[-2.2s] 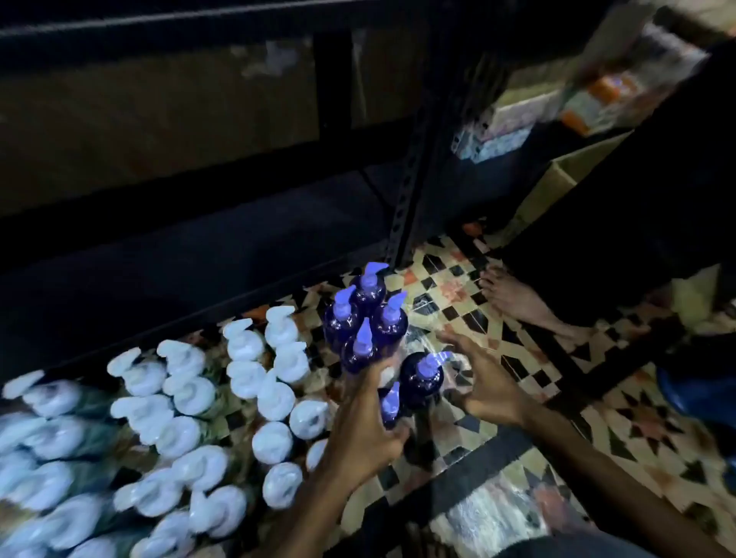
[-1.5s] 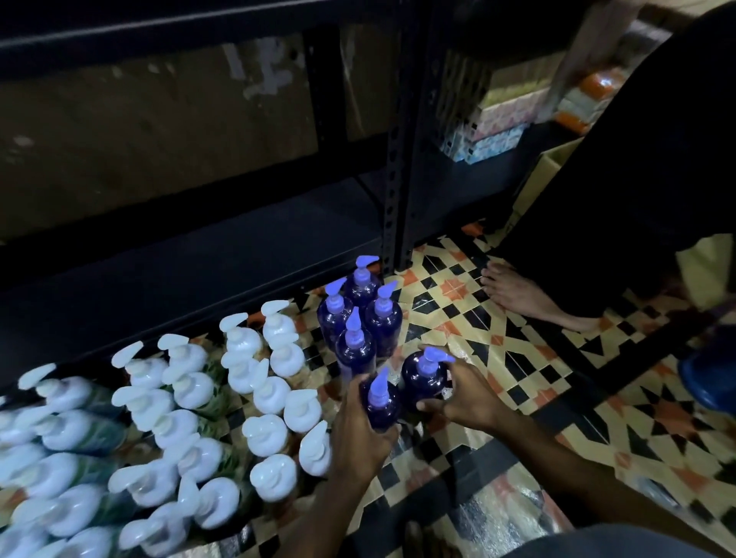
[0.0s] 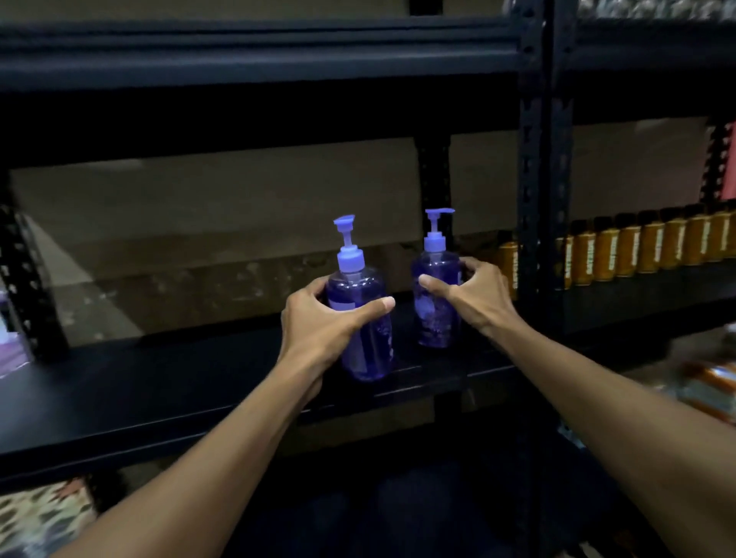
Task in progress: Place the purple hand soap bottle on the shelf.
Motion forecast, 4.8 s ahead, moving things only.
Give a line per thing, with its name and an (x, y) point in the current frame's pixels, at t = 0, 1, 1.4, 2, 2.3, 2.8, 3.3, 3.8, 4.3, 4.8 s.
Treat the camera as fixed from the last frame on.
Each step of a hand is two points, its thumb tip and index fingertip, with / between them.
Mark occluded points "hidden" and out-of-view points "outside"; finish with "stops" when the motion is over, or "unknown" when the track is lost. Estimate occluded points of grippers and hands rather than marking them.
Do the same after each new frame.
purple hand soap bottle: (360, 316) (365, 311) (374, 308) (379, 305) (378, 305) (378, 303) (375, 300) (368, 300) stops
purple hand soap bottle: (437, 295) (430, 296) (432, 295) (433, 295) (432, 294) (431, 295) (425, 291) (403, 271) stops
left hand: (392, 306)/(362, 286) (393, 294)/(365, 282) (402, 290)/(373, 281) (405, 329)/(359, 300) (402, 327)/(364, 302) (400, 326)/(372, 304) (394, 323)/(371, 306) (379, 325)/(367, 309) (380, 322)/(365, 307) (384, 331)/(365, 305)
right hand: (419, 277)/(438, 269) (425, 308)/(438, 295) (425, 309)/(443, 290) (426, 308)/(444, 292) (425, 310)/(443, 294) (425, 311)/(442, 294) (418, 311)/(436, 294) (397, 287)/(425, 281) (394, 288)/(412, 287) (430, 331)/(429, 315)

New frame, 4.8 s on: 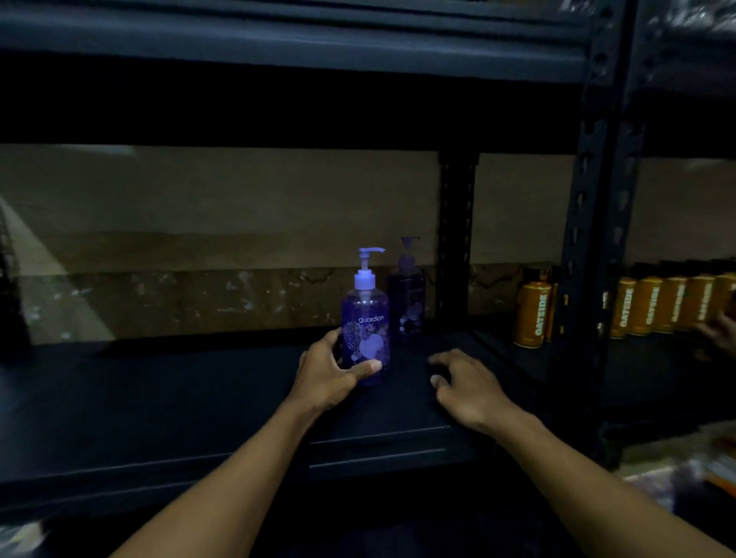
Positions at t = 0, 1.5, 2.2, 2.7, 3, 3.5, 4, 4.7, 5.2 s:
purple hand soap bottle: (366, 328) (371, 294) (362, 275) stops
purple hand soap bottle: hidden hidden outside outside outside outside outside (357, 467) (327, 380)
purple hand soap bottle: hidden hidden outside outside outside outside outside (495, 422) (440, 354)
left hand: (379, 370)/(361, 335) (375, 327)/(345, 320) outside outside outside outside outside (412, 415)/(342, 340) (374, 342)/(320, 301)
right hand: (435, 375)/(435, 353) (425, 369)/(428, 357) outside outside outside outside outside (476, 397)/(484, 359) (425, 352)/(436, 323)

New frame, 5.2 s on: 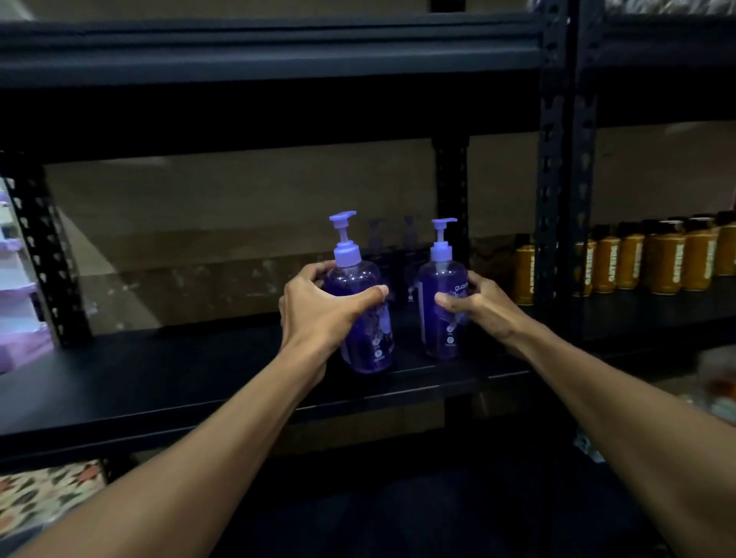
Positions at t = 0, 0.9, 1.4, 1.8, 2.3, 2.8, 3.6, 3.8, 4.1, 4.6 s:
purple hand soap bottle: (359, 311) (374, 312) (380, 308) (386, 310) (389, 308) (388, 307) (389, 304) (391, 304) (391, 305) (386, 298)
purple hand soap bottle: (443, 305) (443, 301) (443, 301) (444, 301) (441, 301) (443, 299) (442, 298) (443, 297) (442, 297) (435, 288)
left hand: (390, 290)/(344, 267) (402, 290)/(355, 265) (409, 280)/(364, 265) (413, 286)/(370, 269) (405, 337)/(371, 308) (409, 339)/(378, 312) (397, 225)/(385, 216) (396, 223)/(385, 220) (399, 237)/(373, 219) (401, 319)/(380, 303)
right hand: (431, 305)/(440, 285) (430, 331)/(449, 310) (433, 330)/(443, 310) (433, 328)/(443, 308) (436, 331)/(444, 311) (436, 332)/(444, 311) (434, 333)/(442, 313) (436, 331)/(443, 311) (432, 331)/(444, 312) (426, 317)/(444, 299)

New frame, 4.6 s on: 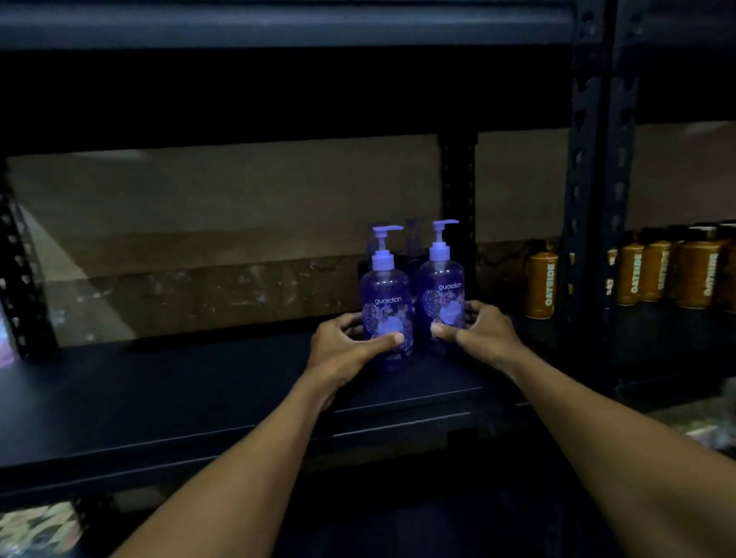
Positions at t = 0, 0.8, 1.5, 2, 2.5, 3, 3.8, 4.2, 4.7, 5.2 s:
purple hand soap bottle: (386, 313) (386, 311) (388, 310) (387, 296) (390, 293) (397, 292) (378, 272) stops
purple hand soap bottle: (442, 300) (431, 292) stops
left hand: (403, 338)/(379, 317) (398, 336)/(381, 318) (408, 335)/(375, 309) (404, 323)/(372, 307) (406, 319)/(368, 305) (409, 325)/(367, 307) (480, 549)/(447, 462) outside outside outside
right hand: (431, 332)/(450, 311) (415, 315)/(440, 300) (431, 345)/(473, 299) (438, 346)/(452, 333) (437, 346)/(451, 335) (439, 345)/(453, 336) outside/(542, 520) outside outside outside

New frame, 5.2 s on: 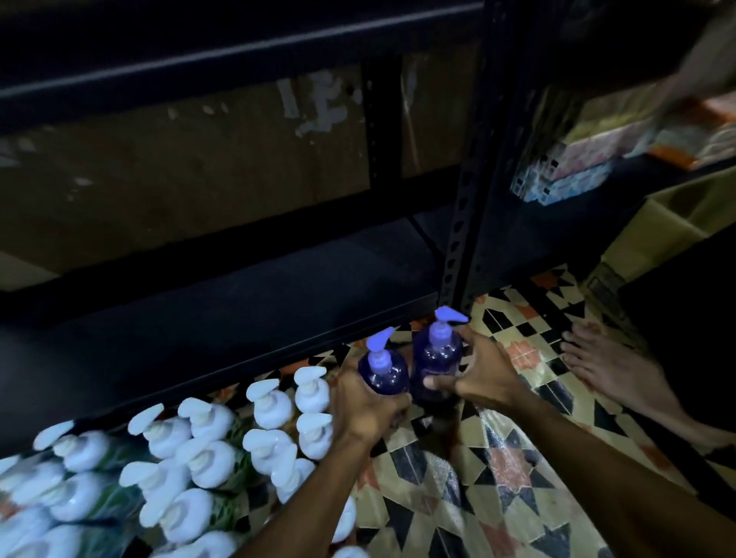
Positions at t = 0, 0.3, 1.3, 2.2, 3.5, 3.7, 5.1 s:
purple hand soap bottle: (383, 372) (383, 270) hidden outside outside outside outside
purple hand soap bottle: (438, 357) (492, 257) outside outside outside outside outside
left hand: (407, 402)/(384, 365) (438, 294)/(381, 246) outside outside outside outside outside
right hand: (428, 387)/(437, 336) (455, 283)/(491, 241) outside outside outside outside outside

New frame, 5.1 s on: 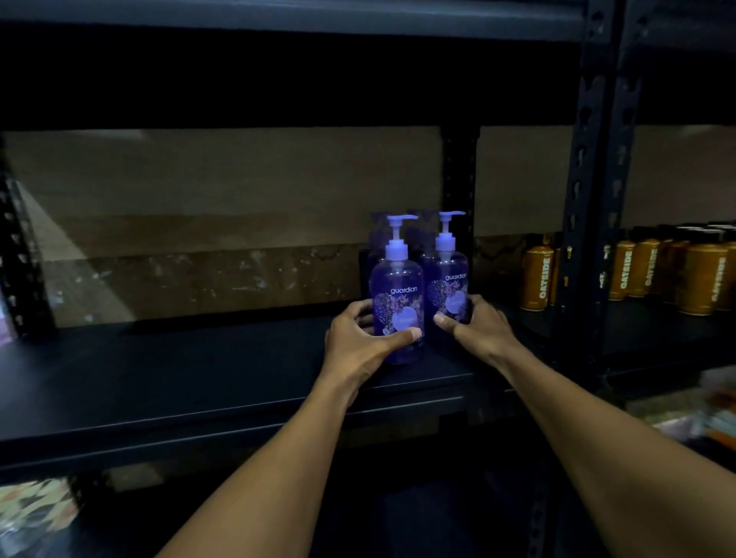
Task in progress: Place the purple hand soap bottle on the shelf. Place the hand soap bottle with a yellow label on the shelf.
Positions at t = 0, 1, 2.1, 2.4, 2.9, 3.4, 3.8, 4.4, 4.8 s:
left hand: (419, 333)/(382, 303) (430, 316)/(381, 297) (427, 331)/(395, 307) (417, 329)/(390, 308) (416, 404)/(376, 338) outside outside outside outside
right hand: (434, 316)/(458, 299) (435, 325)/(456, 304) (435, 328)/(456, 307) (431, 334)/(470, 296) (460, 424)/(489, 356) outside outside outside outside

